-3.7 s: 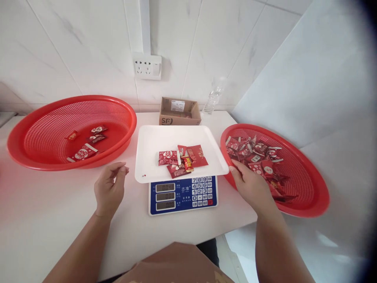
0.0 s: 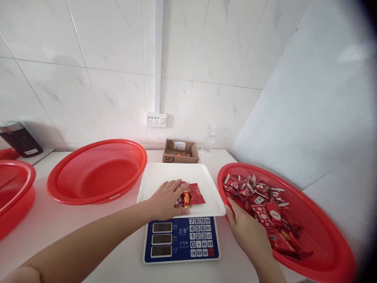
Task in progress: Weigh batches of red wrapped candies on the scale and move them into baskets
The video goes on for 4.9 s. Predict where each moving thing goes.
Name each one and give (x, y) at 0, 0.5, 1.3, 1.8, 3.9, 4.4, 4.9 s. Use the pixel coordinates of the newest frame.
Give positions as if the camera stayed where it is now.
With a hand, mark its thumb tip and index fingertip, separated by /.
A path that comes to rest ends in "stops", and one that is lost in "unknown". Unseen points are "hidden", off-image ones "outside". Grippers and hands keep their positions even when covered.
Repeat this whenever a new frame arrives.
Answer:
bunch of red and gold candies: (192, 196) (192, 196) (201, 194) (201, 210) hidden (91, 181) (91, 181)
left hand: (192, 213)/(189, 184) (167, 180)/(170, 176) (215, 213)/(207, 188) (208, 225)/(202, 210) unknown
right hand: (229, 206)/(228, 200) (228, 206)/(228, 200) (228, 207)/(227, 200) (229, 209)/(228, 201) (243, 199)/(243, 197) (247, 199)/(239, 191) (199, 172)/(194, 162)

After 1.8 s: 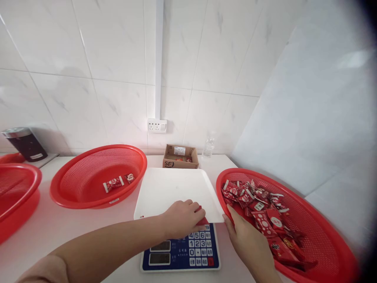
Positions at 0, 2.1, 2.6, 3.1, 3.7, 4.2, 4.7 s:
bunch of red and gold candies: (200, 216) hidden (92, 185) stops
red and white square candy: hidden hidden hidden (191, 174) (176, 187) stops
right hand: (228, 215)/(227, 208) (243, 206)/(244, 203) (247, 206)/(238, 197) (197, 177)/(193, 168) (260, 216)/(256, 212) (269, 239)/(263, 228) unknown

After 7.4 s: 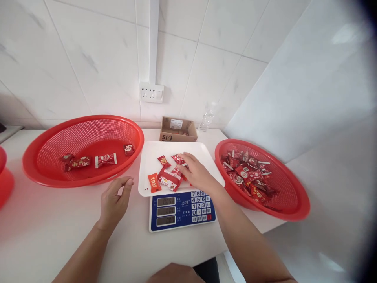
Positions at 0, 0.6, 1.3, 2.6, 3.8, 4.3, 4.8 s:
orange candy: hidden hidden (188, 174) (246, 172) hidden hidden hidden
orange candy: hidden hidden (194, 178) (260, 166) (285, 172) (282, 173) hidden
right hand: (177, 165)/(175, 155) (168, 182)/(165, 172) (199, 182)/(196, 173) (260, 168)/(259, 166) (284, 177)/(281, 176) (279, 177)/(277, 178) (267, 172)/(268, 167)

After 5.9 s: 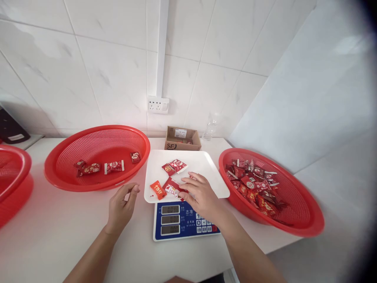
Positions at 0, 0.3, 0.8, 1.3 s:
orange candy: (158, 189) (158, 189) (158, 189) (164, 181)
right hand: (177, 194)/(175, 189) (160, 212)/(156, 195) (170, 174)/(169, 164) (159, 188)/(159, 172)

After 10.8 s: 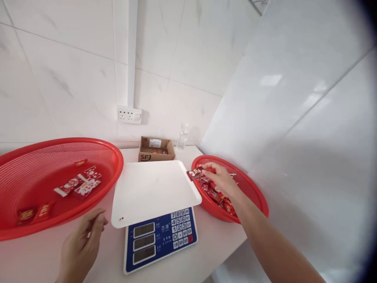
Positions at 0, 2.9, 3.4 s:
maroon candy packet: (196, 173) (143, 196) (143, 196)
bunch of red and white candies: hidden (224, 176) (204, 175)
right hand: (202, 170)/(201, 169) (225, 173)/(225, 174) (206, 168)/(202, 168)

